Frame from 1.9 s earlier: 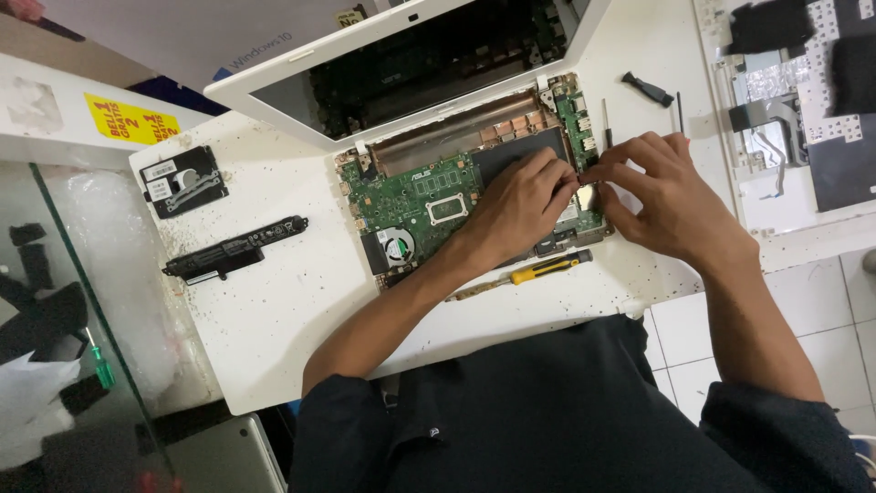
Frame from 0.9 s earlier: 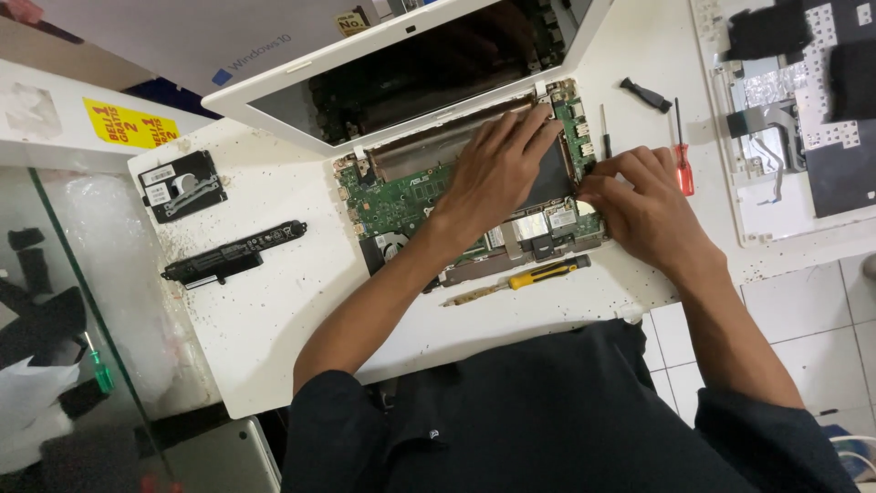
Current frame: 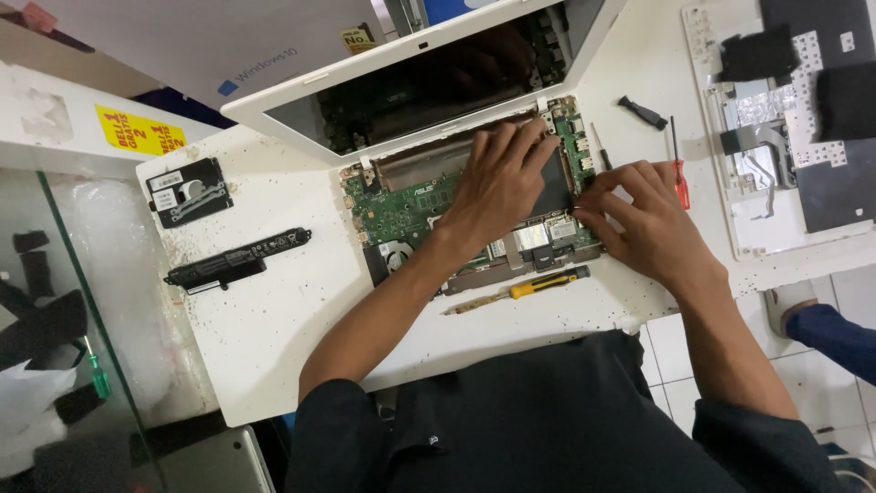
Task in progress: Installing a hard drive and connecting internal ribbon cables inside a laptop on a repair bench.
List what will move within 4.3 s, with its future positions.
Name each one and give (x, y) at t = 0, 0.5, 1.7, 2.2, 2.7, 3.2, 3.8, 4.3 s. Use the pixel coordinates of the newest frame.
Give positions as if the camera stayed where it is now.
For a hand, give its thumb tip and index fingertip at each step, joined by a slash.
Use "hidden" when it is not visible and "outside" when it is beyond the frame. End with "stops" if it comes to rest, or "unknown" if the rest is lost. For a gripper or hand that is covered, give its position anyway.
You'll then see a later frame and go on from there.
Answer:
left hand: (535, 162)/(552, 143) (534, 166)/(548, 142) (540, 171)/(558, 146) (543, 173)/(558, 150) (575, 227)/(563, 213) (575, 233)/(564, 228) (568, 243)/(554, 245) (571, 242)/(566, 227)
right hand: (574, 209)/(577, 207) (576, 211)/(575, 206) (579, 209)/(580, 205) (588, 203)/(585, 202) (593, 202)/(590, 204) (603, 203)/(590, 205) (602, 202)/(595, 207) (594, 213)/(582, 208)

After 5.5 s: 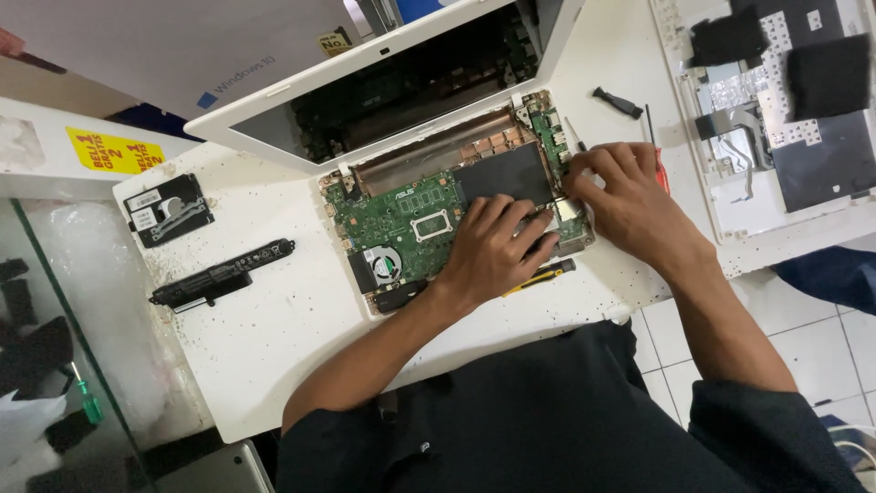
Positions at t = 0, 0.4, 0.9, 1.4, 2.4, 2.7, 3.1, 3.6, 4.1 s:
left hand: (556, 231)/(548, 216) (556, 231)/(549, 214) (556, 230)/(550, 210) (556, 231)/(546, 208) (504, 158)/(523, 132) (505, 161)/(522, 133) (504, 164)/(523, 137) (501, 169)/(528, 137) (510, 170)/(529, 135)
right hand: (580, 189)/(577, 199) (569, 188)/(567, 197) (561, 186)/(572, 190) (565, 202)/(570, 195) (573, 191)/(568, 197) (571, 196)/(565, 196) (573, 198)/(570, 195) (589, 197)/(583, 192) (561, 193)/(566, 194)

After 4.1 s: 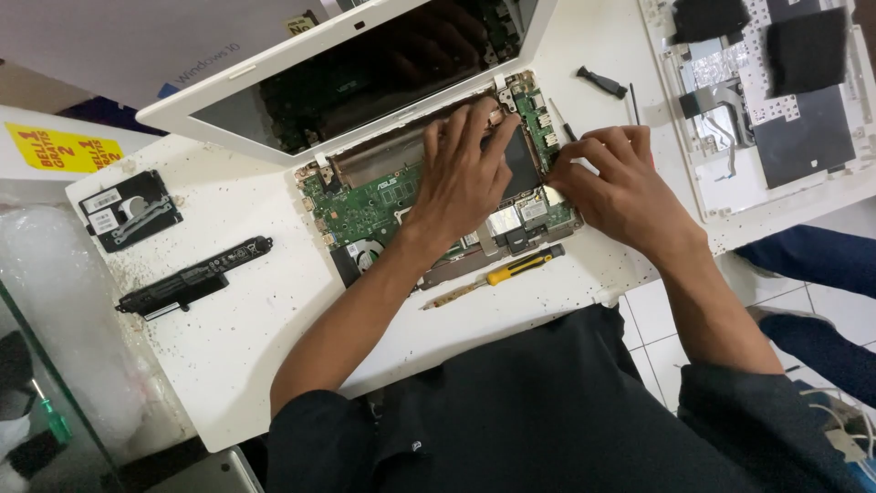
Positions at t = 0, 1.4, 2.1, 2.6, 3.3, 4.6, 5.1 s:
left hand: (496, 155)/(514, 118) (535, 183)/(530, 178) (514, 176)/(529, 181) (516, 170)/(531, 192) (510, 175)/(522, 191) (521, 183)/(521, 189) (512, 189)/(528, 195)
right hand: (549, 177)/(554, 178) (566, 190)/(559, 184) (565, 189)/(557, 185) (563, 191)/(552, 187) (554, 194)/(544, 187) (555, 185)/(549, 185) (555, 187)/(553, 182)

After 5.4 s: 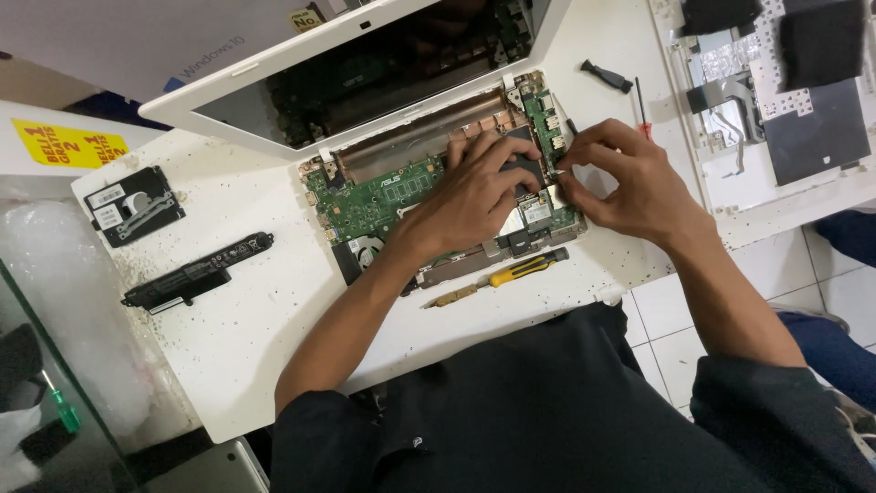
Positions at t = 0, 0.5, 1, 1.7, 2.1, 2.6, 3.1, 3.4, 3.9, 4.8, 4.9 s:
left hand: (510, 186)/(528, 195) (507, 188)/(526, 196) (508, 185)/(527, 196) (511, 183)/(524, 193) (523, 186)/(530, 188) (533, 194)/(527, 188) stops
right hand: (557, 180)/(560, 172) (564, 195)/(560, 191) (559, 194)/(558, 189) (544, 200)/(547, 182) (548, 201)/(547, 180) (546, 204)/(544, 180) (544, 208)/(545, 182) stops

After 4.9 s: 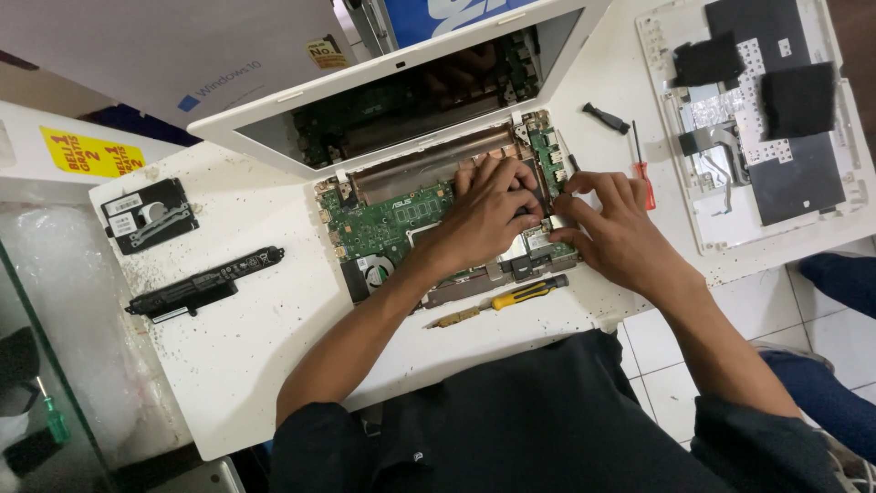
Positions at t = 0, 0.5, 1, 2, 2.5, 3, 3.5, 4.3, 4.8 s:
left hand: (539, 220)/(532, 217) (541, 219)/(531, 216) (542, 218)/(532, 212) (547, 212)/(534, 211) (544, 215)/(533, 214) (546, 215)/(529, 212) (521, 188)/(528, 157) (519, 180)/(522, 149) (516, 185)/(520, 152)
right hand: (551, 233)/(554, 214) (551, 233)/(555, 214) (552, 235)/(552, 216) (553, 233)/(553, 214) (549, 233)/(564, 211) (546, 234)/(553, 210) (544, 243)/(556, 213) (546, 244)/(560, 207) (530, 219)/(539, 169)

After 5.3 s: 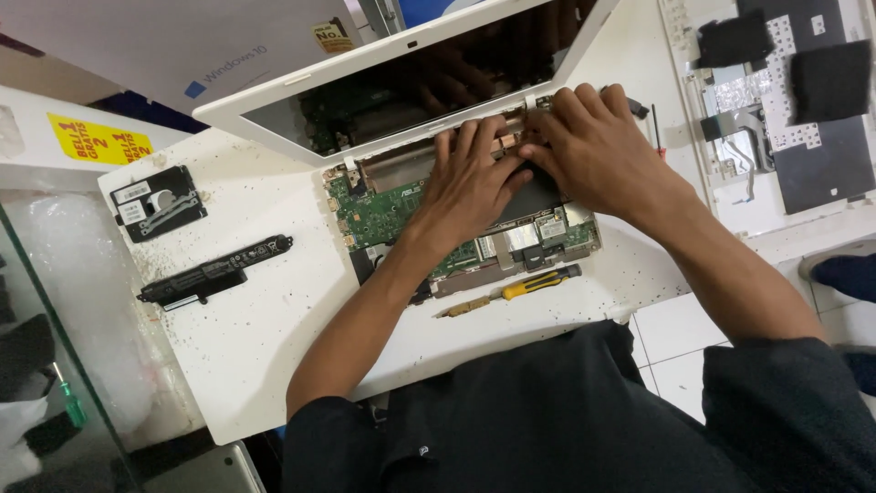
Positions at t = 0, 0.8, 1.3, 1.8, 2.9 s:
thin black precision screwdriver: (588, 141) (588, 141) (601, 111) (560, 110) (538, 125)
left hand: (528, 173)/(524, 155) (529, 166)/(537, 128) (530, 169)/(535, 128) (537, 176)/(538, 133) (536, 178)/(537, 142)
right hand: (522, 152)/(531, 116) (631, 151)/(654, 158) (615, 131)/(626, 129) (569, 106)/(570, 103) (540, 130)/(534, 122)

